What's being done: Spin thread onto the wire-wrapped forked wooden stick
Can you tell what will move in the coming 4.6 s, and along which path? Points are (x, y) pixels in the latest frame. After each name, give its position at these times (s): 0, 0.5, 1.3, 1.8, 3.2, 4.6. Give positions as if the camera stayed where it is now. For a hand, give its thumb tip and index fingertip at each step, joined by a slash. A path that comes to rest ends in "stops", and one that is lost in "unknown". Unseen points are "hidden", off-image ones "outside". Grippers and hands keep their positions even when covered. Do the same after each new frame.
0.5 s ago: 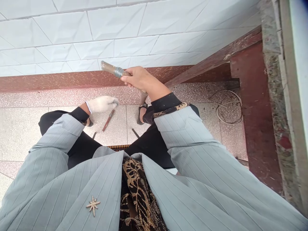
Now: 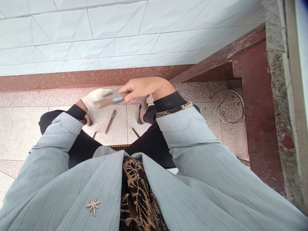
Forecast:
wire-wrapped forked wooden stick: (125, 96) (128, 76) (135, 69) hidden hidden (132, 70)
thin reddish-brown spindle rod: (110, 121) (111, 121) (114, 119) (116, 118) (117, 114) (117, 111)
left hand: (111, 97)/(111, 100) (114, 103)/(115, 107) (113, 100)/(115, 104) (110, 96)/(112, 99) (112, 96)/(112, 99) (115, 104)/(117, 107)
right hand: (123, 103)/(127, 103) (123, 82)/(126, 83) (125, 70)/(133, 73) unknown

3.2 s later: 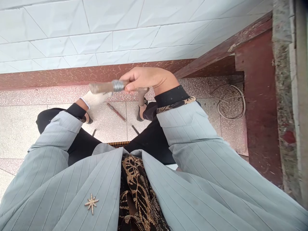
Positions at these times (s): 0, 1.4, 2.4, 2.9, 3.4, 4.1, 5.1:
wire-wrapped forked wooden stick: hidden (131, 65) (131, 64) (126, 100) (128, 75) (124, 100) (126, 88)
thin reddish-brown spindle rod: (116, 112) (116, 108) (116, 104) (113, 103) (115, 101) (112, 100) hidden
left hand: (111, 93)/(111, 96) (114, 101)/(116, 104) (111, 95)/(113, 100) (110, 96)/(112, 99) (109, 93)/(111, 96) (104, 89)/(107, 92) (111, 98)/(113, 101)

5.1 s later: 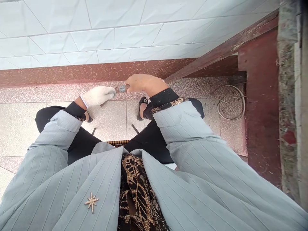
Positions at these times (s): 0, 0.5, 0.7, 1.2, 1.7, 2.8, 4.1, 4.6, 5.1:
wire-wrapped forked wooden stick: (127, 87) (125, 76) (136, 60) (124, 99) (130, 65) (129, 71) (135, 63) (126, 101) (130, 72)
thin reddish-brown spindle rod: hidden hidden (106, 96) (104, 96) (102, 101) (99, 101) (99, 105) stops
right hand: (128, 92)/(128, 91) (120, 86)/(123, 83) (123, 56)/(124, 59) (128, 103)/(129, 103) (120, 70)/(127, 70) (121, 82)/(126, 80) (124, 59)/(129, 63) (129, 105)/(129, 105) (122, 79)/(125, 78)

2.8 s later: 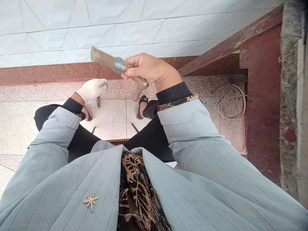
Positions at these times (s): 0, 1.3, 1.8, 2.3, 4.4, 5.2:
wire-wrapped forked wooden stick: (129, 69) (135, 61) (126, 99) (129, 69) (125, 83) (125, 87)
thin reddish-brown spindle rod: (98, 99) (98, 104) (96, 102) (97, 104) (95, 108) (102, 116)
left hand: (105, 87)/(107, 90) (110, 93)/(112, 96) (106, 88)/(109, 90) (108, 92)/(109, 95) (104, 91)/(108, 93) (106, 101)/(108, 99)
right hand: (120, 79)/(126, 78) (124, 56)/(128, 60) (129, 103)/(129, 104) (122, 77)/(125, 76) (118, 93)/(120, 91) (125, 92)/(125, 92)

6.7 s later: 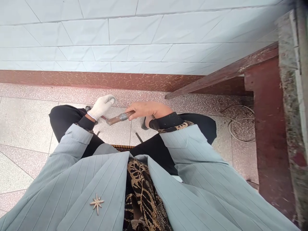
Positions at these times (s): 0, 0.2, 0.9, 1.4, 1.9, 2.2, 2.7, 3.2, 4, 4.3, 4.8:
wire-wrapped forked wooden stick: (129, 114) (136, 94) (132, 108) (126, 107) (133, 91) (129, 114) (142, 84) (134, 105) (140, 87) (134, 103) (144, 85)
thin reddish-brown spindle rod: (102, 116) (107, 120) (110, 119) (110, 119) (112, 120) (108, 119) (109, 119) (108, 118) (111, 121) (111, 120) (108, 118)
left hand: (112, 100)/(113, 104) (118, 107)/(118, 110) (118, 109)/(118, 112) (117, 103)/(118, 105) (122, 112)/(123, 115) (118, 108)/(119, 111) (122, 107)/(122, 110) (117, 103)/(117, 106) (124, 114)/(124, 116) (123, 113)/(122, 115) (122, 107)/(123, 110)
right hand: (130, 120)/(131, 119) (132, 101)/(133, 101) (133, 112)/(135, 113) (122, 112)/(126, 113) (129, 95)/(129, 92) (129, 117)/(127, 119) (134, 81)/(137, 88) (132, 109)/(133, 111) (132, 87)/(135, 91) (133, 108)/(135, 109) (137, 85)/(141, 89)

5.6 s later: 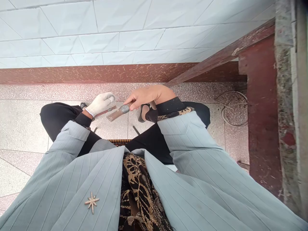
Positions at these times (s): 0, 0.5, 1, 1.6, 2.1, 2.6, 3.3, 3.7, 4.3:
wire-wrapped forked wooden stick: (130, 106) (129, 85) (128, 107) (127, 92) (133, 85) (129, 86) (132, 81) (127, 95) (135, 78)
thin reddish-brown spindle rod: (105, 112) (110, 120) (109, 121) (111, 119) (111, 121) (114, 121) (114, 120) (118, 119) (118, 117)
left hand: (112, 99)/(113, 102) (118, 107)/(116, 111) (114, 101)/(115, 104) (116, 106)/(115, 109) (114, 98)/(115, 102) (117, 106)/(116, 110) (115, 101)/(114, 105) (116, 106)/(116, 109) (115, 100)/(115, 104)
right hand: (130, 110)/(128, 110) (126, 90)/(128, 90) (127, 111)/(126, 112) (126, 96)/(127, 96) (127, 90)/(127, 93) (128, 91)/(128, 90) (124, 81)/(123, 85) (126, 99)/(127, 99) (126, 77)/(130, 82)

